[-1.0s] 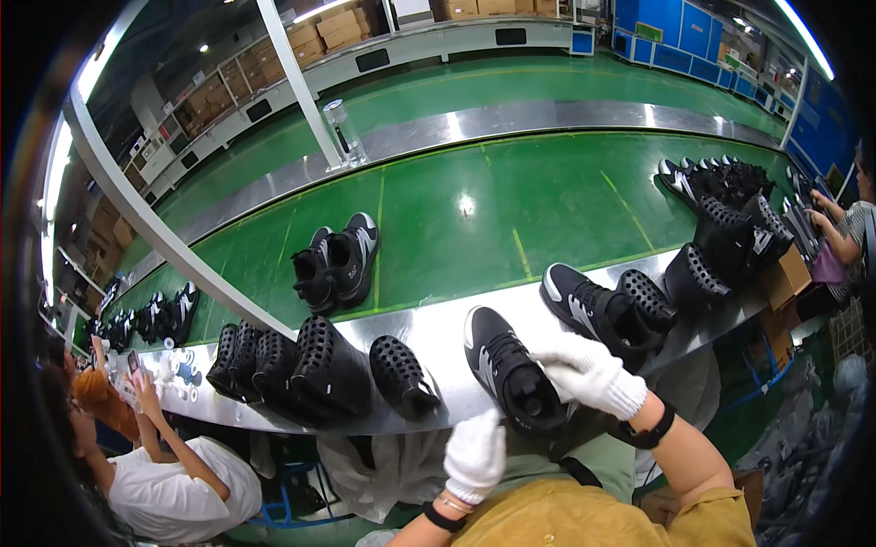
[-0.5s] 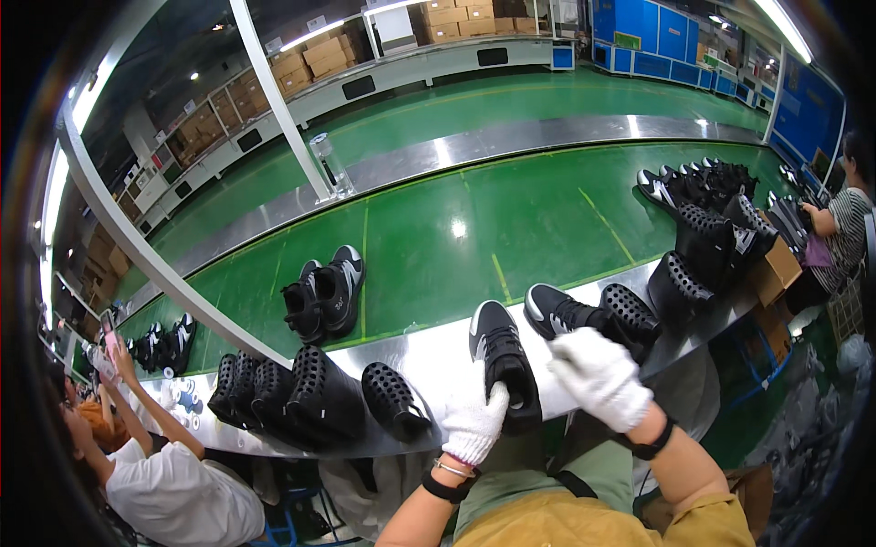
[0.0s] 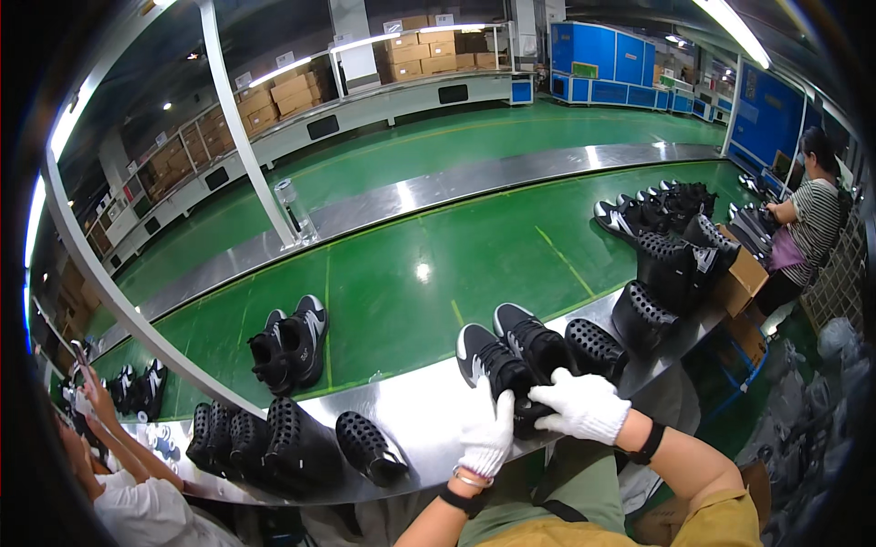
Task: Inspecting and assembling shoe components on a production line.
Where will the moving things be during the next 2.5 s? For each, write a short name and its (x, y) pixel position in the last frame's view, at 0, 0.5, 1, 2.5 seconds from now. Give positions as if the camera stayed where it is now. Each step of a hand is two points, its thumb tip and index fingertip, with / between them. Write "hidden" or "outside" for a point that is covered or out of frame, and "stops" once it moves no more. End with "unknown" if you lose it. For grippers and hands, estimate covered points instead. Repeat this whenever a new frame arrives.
black and grey sneaker: (493, 369) (397, 316) (397, 308) hidden
black and grey sneaker: (537, 346) (431, 292) (432, 294) hidden
left hand: (507, 400)/(485, 384) (468, 452)/(458, 437) (472, 451)/(465, 434) (543, 426)/(554, 413)
right hand: (537, 429)/(534, 394) (415, 328)/(420, 315) (512, 416)/(510, 405) unknown

